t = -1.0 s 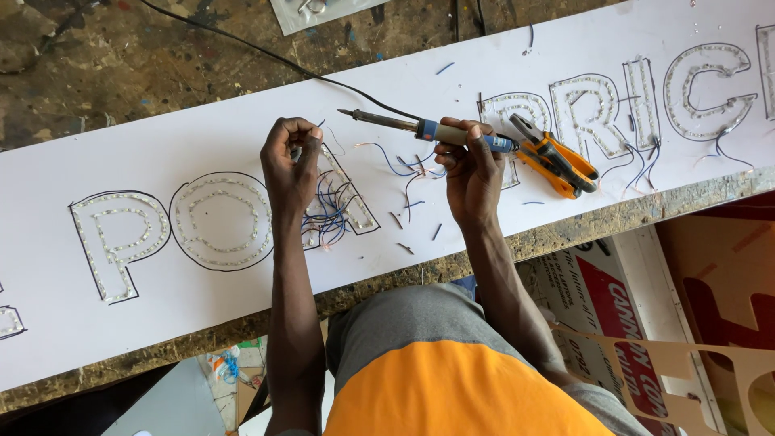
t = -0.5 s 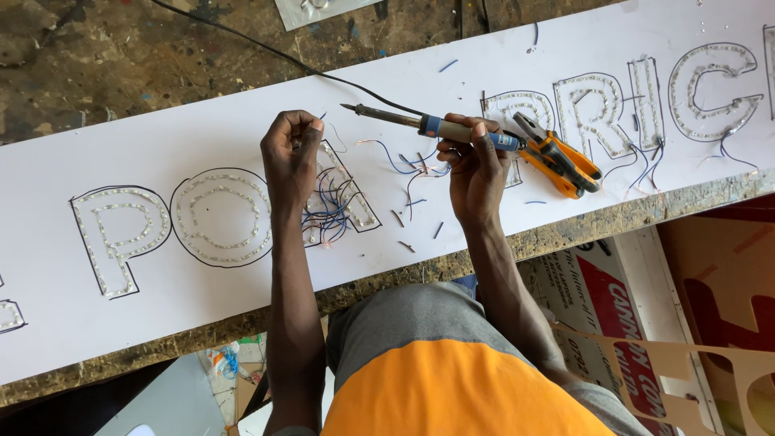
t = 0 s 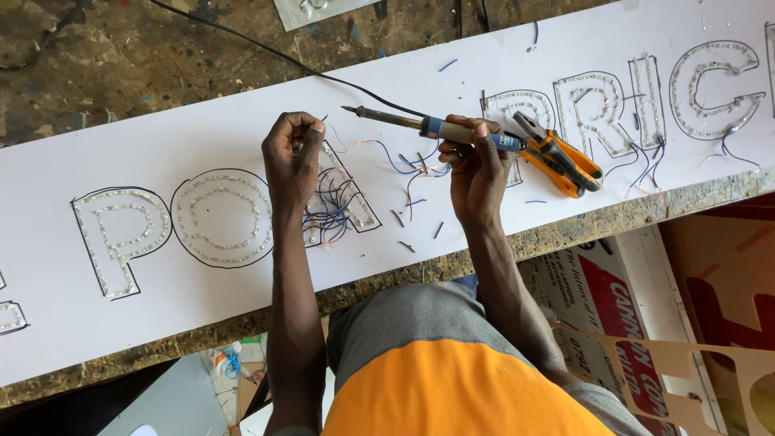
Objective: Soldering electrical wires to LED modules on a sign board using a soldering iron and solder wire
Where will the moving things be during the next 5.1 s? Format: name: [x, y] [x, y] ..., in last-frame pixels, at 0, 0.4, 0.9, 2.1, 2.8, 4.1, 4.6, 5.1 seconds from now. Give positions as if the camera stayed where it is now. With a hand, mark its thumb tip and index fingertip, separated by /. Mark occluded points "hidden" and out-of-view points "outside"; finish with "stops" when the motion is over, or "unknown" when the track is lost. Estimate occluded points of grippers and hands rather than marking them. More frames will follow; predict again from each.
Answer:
blue and grey soldering iron: [435, 127] [439, 126] [438, 125] [422, 134] [422, 135] [439, 131] [452, 128] [459, 125]
short blue wire: [321, 122] [321, 122] [322, 122] [321, 129] [322, 130] [325, 183] [343, 187] [388, 176]
left hand: [319, 125]/[320, 130] [318, 125]/[319, 130] [320, 124]/[320, 129] [319, 133]/[318, 134] [320, 134]/[320, 136] [322, 176]/[325, 175] [342, 190]/[343, 175] [385, 180]/[394, 171]
right hand: [484, 125]/[470, 126] [487, 124]/[474, 125] [488, 124]/[475, 125] [471, 130]/[460, 129] [469, 131]/[457, 130] [493, 123]/[473, 126] [507, 123]/[487, 124] [512, 122]/[492, 123]

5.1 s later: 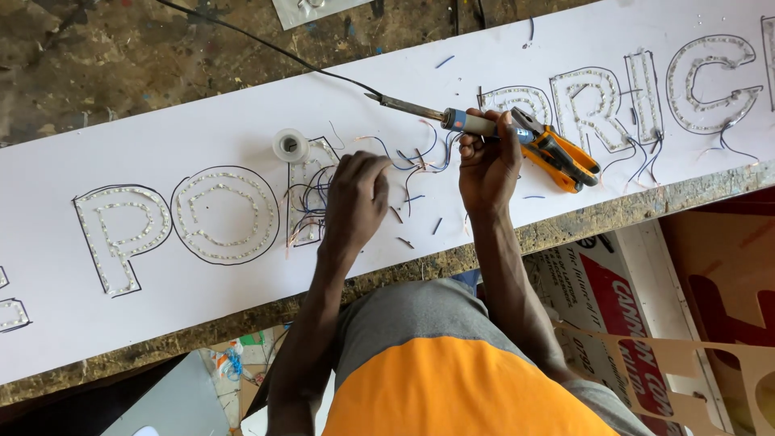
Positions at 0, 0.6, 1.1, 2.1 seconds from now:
short blue wire: [385, 171] [404, 156] [342, 161] [305, 230]
left hand: [382, 175]/[392, 165] [404, 155]/[403, 155] [358, 157]/[355, 148] [329, 184]/[329, 180]

